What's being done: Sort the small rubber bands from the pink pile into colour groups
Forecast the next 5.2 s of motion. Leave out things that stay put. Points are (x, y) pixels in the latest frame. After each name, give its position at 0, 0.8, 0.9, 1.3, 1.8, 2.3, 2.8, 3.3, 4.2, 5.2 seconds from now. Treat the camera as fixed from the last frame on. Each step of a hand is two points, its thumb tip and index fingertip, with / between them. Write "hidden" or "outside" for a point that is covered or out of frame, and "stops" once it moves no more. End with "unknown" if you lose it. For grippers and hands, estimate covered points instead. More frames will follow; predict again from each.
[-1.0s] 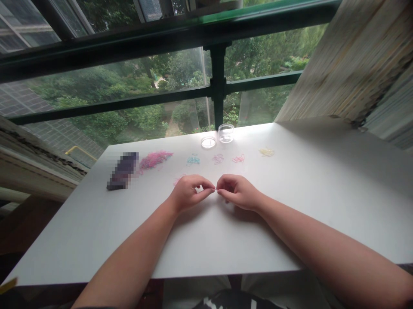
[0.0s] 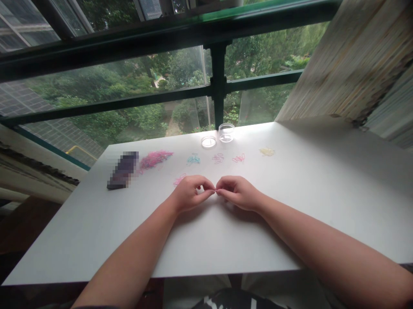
small light purple rubber band: (216, 191) (214, 189) (213, 189) (214, 188) (214, 186) (224, 169) (221, 159) hidden hidden hidden
small pink rubber band: hidden hidden hidden hidden hidden hidden hidden hidden (158, 170) (198, 173)
left hand: (213, 191)/(214, 193) (209, 190)/(210, 191) (209, 189)/(210, 191) (209, 189)/(210, 190) (210, 189)/(211, 190) (209, 190)/(211, 189) (209, 190)/(211, 188) (207, 188)/(209, 188) (158, 173)/(156, 170) (196, 173)/(197, 176)
right hand: (219, 193)/(218, 195) (219, 191)/(219, 193) (220, 191)/(219, 193) (220, 189)/(220, 192) (221, 187)/(219, 189) (226, 170)/(224, 172) (223, 158)/(222, 160) (226, 162)/(220, 155) (217, 187)/(221, 191) (215, 184)/(214, 182)

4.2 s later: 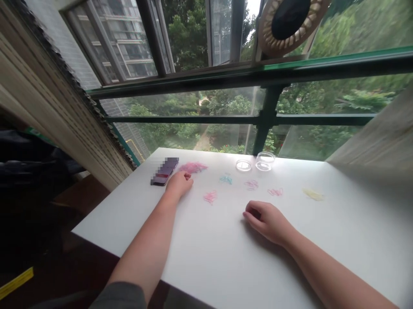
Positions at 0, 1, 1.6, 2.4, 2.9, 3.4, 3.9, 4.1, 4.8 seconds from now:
small pink rubber band: (192, 178) (230, 193) (241, 202) stops
left hand: (191, 181)/(190, 178) (228, 192)/(228, 195) (239, 204)/(238, 207) (242, 210)/(243, 205) (241, 205)/(242, 203) (239, 206)/(240, 206) (240, 206)/(240, 206) (241, 209)/(242, 207) (239, 205)/(240, 207)
right hand: (247, 214)/(251, 220) (247, 210)/(245, 207) (248, 205)/(246, 206) (248, 205)/(247, 208) (248, 206)/(246, 209) stops

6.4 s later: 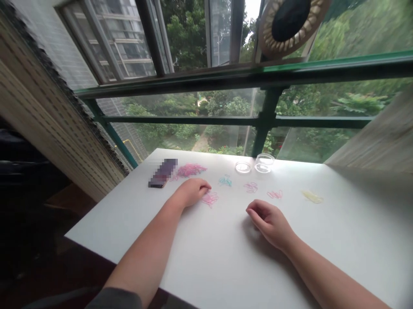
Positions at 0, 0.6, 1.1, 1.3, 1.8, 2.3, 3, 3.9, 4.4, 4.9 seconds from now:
small pink rubber band: hidden hidden hidden hidden hidden (190, 173) (246, 196) (257, 214) stops
left hand: (206, 189)/(211, 190) (196, 181)/(198, 179) (206, 189)/(210, 189) (193, 178)/(197, 177) (190, 178)/(189, 176) (189, 175)/(189, 175) (242, 197)/(244, 196) (252, 215)/(251, 215) (252, 215)/(251, 215) (256, 216)/(254, 217)
right hand: (249, 211)/(251, 217) (248, 210)/(250, 215) (249, 210)/(250, 216) (248, 211)/(250, 216) (248, 210)/(249, 216) (249, 210)/(250, 216) (249, 210)/(248, 203) (262, 217)/(262, 218) stops

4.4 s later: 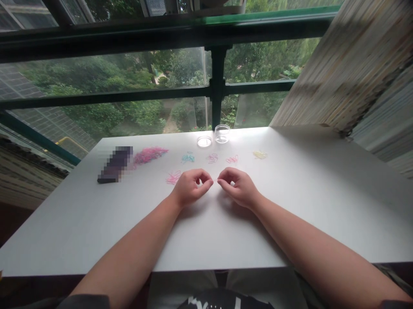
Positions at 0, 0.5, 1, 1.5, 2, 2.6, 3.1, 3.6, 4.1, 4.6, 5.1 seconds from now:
small pink rubber band: (216, 181) (216, 181) (215, 181) (215, 182) (215, 182) (215, 181) (215, 181) (215, 182) (211, 180) (175, 168) (177, 172)
left hand: (211, 183)/(211, 184) (214, 184)/(213, 184) (212, 183)/(212, 187) (214, 184)/(213, 187) (212, 183)/(212, 187) (211, 182)/(211, 185) (212, 183)/(212, 183) (211, 185)/(212, 185) (206, 181)/(207, 182) (173, 170)/(175, 168) (173, 174)/(178, 171)

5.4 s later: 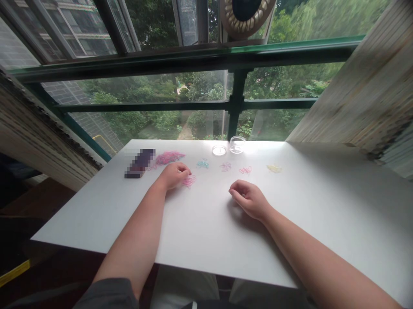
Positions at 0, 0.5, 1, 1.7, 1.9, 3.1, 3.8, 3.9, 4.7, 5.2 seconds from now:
small pale pink rubber band: hidden hidden hidden hidden hidden hidden hidden hidden (160, 170) (187, 167)
left hand: (189, 172)/(191, 175) (150, 155)/(153, 152) (167, 165)/(169, 161) (161, 165)/(154, 158) (166, 169)/(158, 162) (149, 170)/(150, 165) (115, 179)/(117, 171) (114, 180)/(117, 172) (159, 173)/(160, 171) (186, 169)/(187, 169)

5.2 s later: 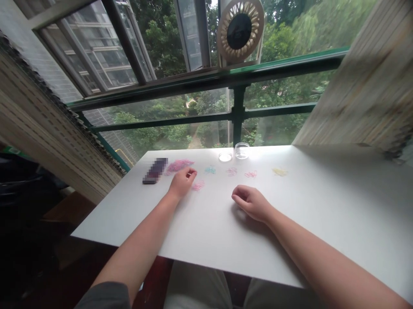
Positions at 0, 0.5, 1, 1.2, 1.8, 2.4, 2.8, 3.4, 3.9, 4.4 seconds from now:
small pale pink rubber band: (196, 173) (236, 188) stops
left hand: (195, 174)/(196, 174) (234, 189)/(233, 187) (235, 191)/(235, 191) (235, 192)/(235, 192) (233, 191)/(233, 190) stops
right hand: (235, 197)/(236, 201) (239, 192)/(238, 192) stops

